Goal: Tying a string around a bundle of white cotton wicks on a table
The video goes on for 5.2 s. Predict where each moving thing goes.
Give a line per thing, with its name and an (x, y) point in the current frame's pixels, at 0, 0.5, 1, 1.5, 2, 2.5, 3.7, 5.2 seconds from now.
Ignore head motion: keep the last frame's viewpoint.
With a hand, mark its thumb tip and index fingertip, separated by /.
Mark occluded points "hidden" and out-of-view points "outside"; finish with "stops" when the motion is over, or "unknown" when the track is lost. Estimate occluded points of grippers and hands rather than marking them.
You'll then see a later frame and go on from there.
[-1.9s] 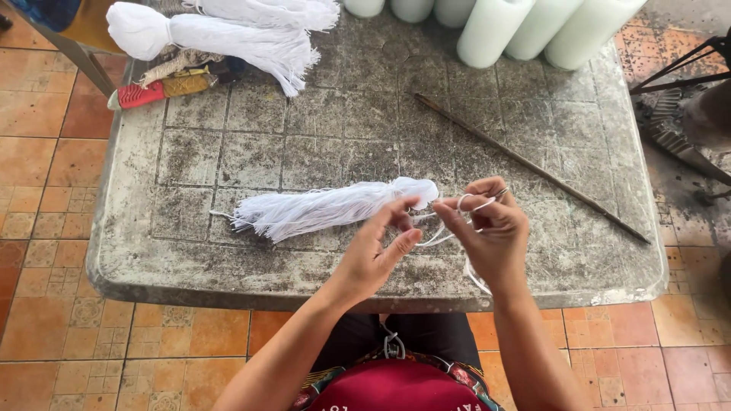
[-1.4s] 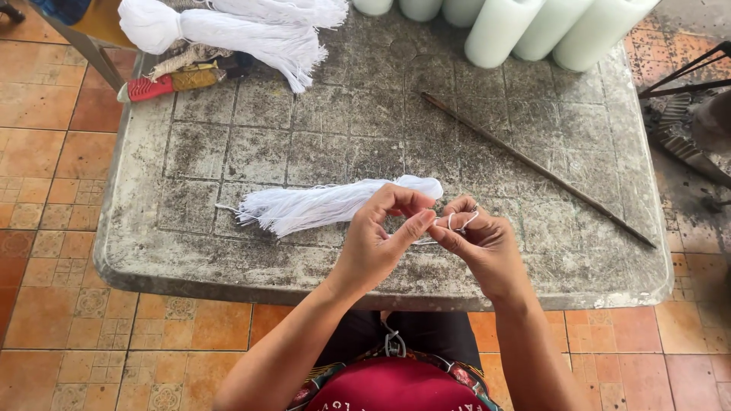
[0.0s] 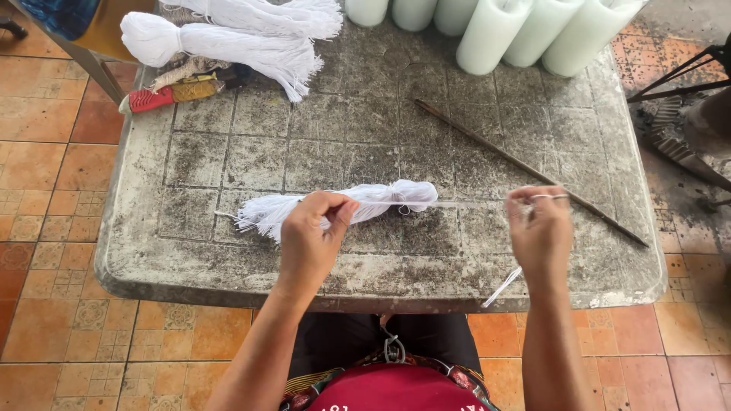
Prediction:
small bunch of white strings: (528, 202) (450, 228) (459, 214) (439, 255) (425, 248) (423, 245) (433, 237) (435, 247)
left hand: (360, 208)/(358, 214) (398, 220)/(397, 226) (394, 229)/(399, 232) (419, 248)/(416, 239) (420, 239)/(424, 233) (413, 239)/(417, 215) (427, 219)/(430, 217) (427, 233)/(422, 235)
right hand: (510, 199)/(515, 197) (466, 204)/(475, 222) (408, 223)/(409, 220) (430, 252)/(431, 246) (421, 243)/(424, 233) (417, 237)/(419, 229) (440, 217)/(438, 221) (441, 232)/(425, 221)

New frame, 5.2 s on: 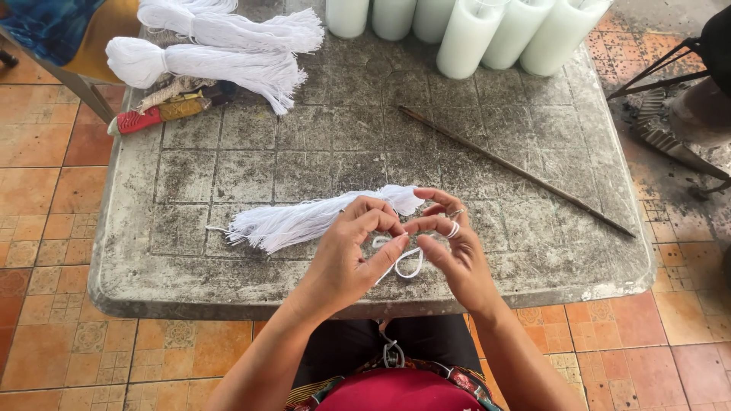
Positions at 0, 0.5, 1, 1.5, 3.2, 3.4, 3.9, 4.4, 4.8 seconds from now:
small bunch of white strings: (413, 251) (420, 244) (441, 237) (469, 233) (545, 347) (472, 224) (531, 188) (423, 244) (418, 243)
left hand: (404, 238)/(400, 240) (410, 233)/(409, 232) (419, 251)/(412, 255) (404, 243)/(411, 262) (387, 207)/(393, 196) (407, 220)/(431, 206) (343, 247)/(356, 239) (377, 262)/(369, 256) (332, 270)/(323, 266)
right hand: (418, 236)/(404, 226) (426, 241)/(426, 256) (471, 210)/(436, 177) (517, 201)/(485, 174) (480, 315)/(508, 330) (428, 241)/(429, 227) (501, 194)/(508, 189) (395, 266)/(399, 254) (393, 264)/(399, 258)

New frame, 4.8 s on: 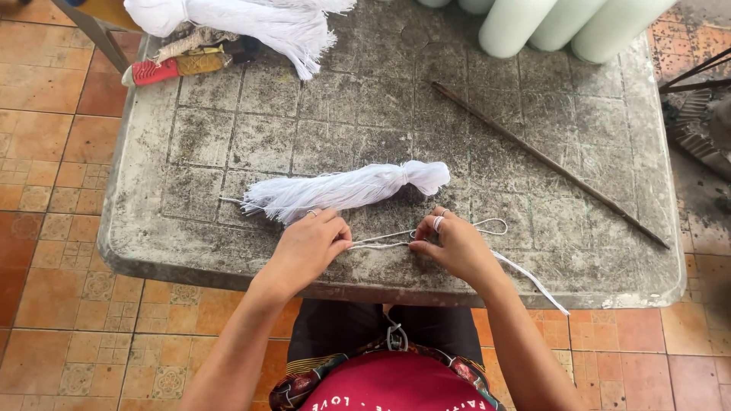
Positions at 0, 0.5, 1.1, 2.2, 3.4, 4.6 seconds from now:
small bunch of white strings: (442, 227) (423, 228) (471, 218) (461, 193) (457, 241) (450, 241)
left hand: (349, 247)/(340, 242) (384, 238)/(372, 236) (428, 225)/(438, 209) (388, 216)/(403, 211) (450, 221)/(441, 220) (434, 227)/(434, 227)
right hand: (413, 246)/(420, 241) (385, 246)/(384, 236) (420, 216)/(422, 210) (411, 202)/(411, 200) (447, 219)/(454, 215) (455, 212)/(440, 224)

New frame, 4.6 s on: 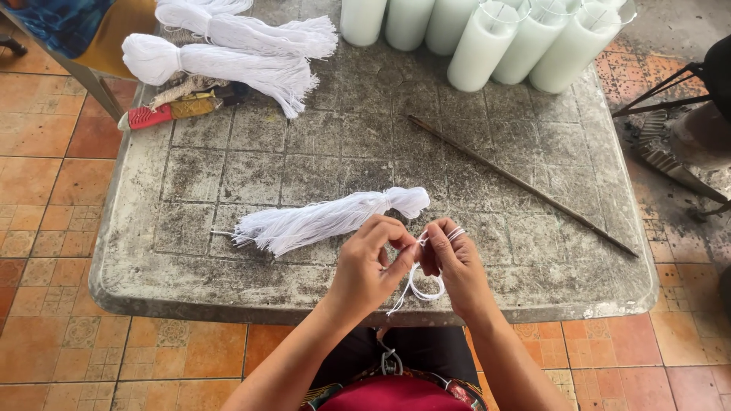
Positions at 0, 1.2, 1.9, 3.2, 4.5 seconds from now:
small bunch of white strings: (427, 257) (434, 258) (441, 255) (475, 219) (460, 224)
left hand: (411, 245)/(410, 245) (407, 255)/(410, 230) (421, 235)/(418, 212) (384, 232)/(388, 209) (388, 235)/(392, 222)
right hand: (431, 230)/(419, 243) (432, 240)/(419, 230) (460, 229)/(431, 238) (446, 213)/(443, 205) (419, 235)/(423, 232)

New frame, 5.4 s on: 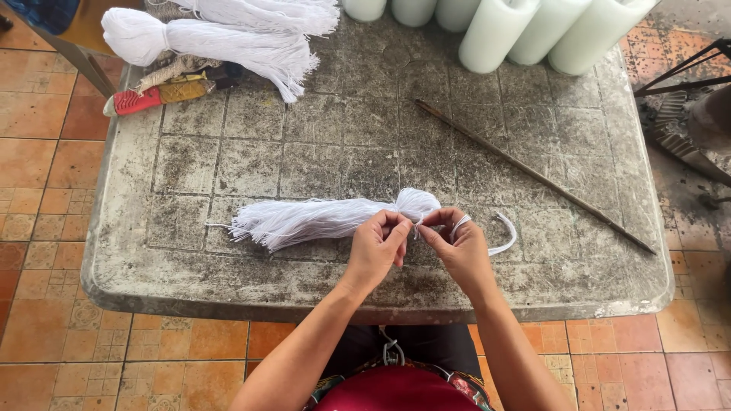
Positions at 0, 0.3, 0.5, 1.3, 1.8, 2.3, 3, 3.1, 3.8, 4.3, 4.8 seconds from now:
bundle of white cotton wicks: (332, 218) (332, 218) (332, 218) (332, 218) (332, 218) (330, 219) (328, 203) stops
small bunch of white strings: (463, 225) (461, 224) (470, 219) (449, 219) (443, 219) (471, 286) (524, 223) (535, 216) (480, 286) (494, 288) (467, 240)
left hand: (408, 225)/(411, 229) (414, 225)/(412, 227) (404, 221)/(406, 225) (404, 219)/(404, 225) (406, 218)/(406, 223) (395, 218)/(392, 202) (398, 257)/(416, 238) (375, 260)/(391, 244) (401, 336)/(398, 338) (451, 320)/(443, 309) (384, 250)/(387, 245)
right hand: (421, 228)/(426, 222) (414, 231)/(427, 222) (426, 223)/(436, 219) (412, 226)/(415, 222) (415, 236)/(414, 226) (448, 304)/(469, 314) (500, 222)/(505, 232) (516, 214)/(519, 222) (414, 276)/(410, 280) (456, 242)/(434, 257) (435, 248)/(439, 250)

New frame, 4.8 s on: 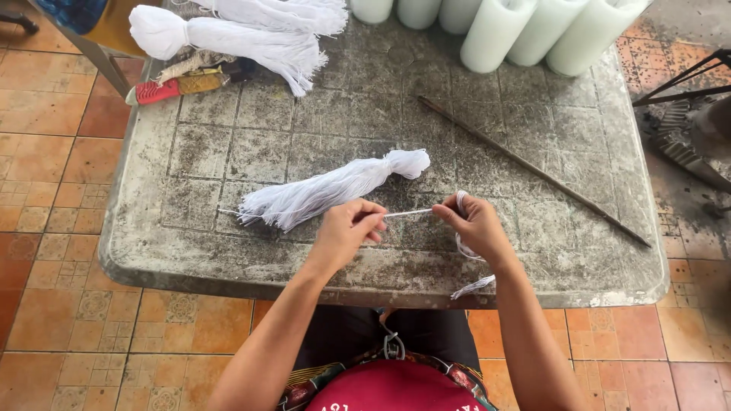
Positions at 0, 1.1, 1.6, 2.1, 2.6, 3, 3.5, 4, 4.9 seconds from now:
small bunch of white strings: (460, 211) (424, 220) (424, 217) (447, 213) (450, 219) (453, 222) (449, 229) (443, 233) (457, 231)
left hand: (383, 218)/(386, 215) (402, 215)/(394, 217) (402, 215)/(400, 218) (398, 213)/(399, 216) (431, 232)/(424, 228) (415, 220)/(418, 222) (409, 220)/(402, 210) (405, 219)/(395, 219) (431, 227)/(422, 219)
right hand: (431, 219)/(435, 223) (400, 220)/(400, 219) (400, 223)/(401, 214) (431, 205)/(419, 205) (434, 208)/(424, 205) (445, 204)/(436, 204) (438, 210)/(430, 212) (429, 220)/(422, 230) (431, 224)/(422, 219)

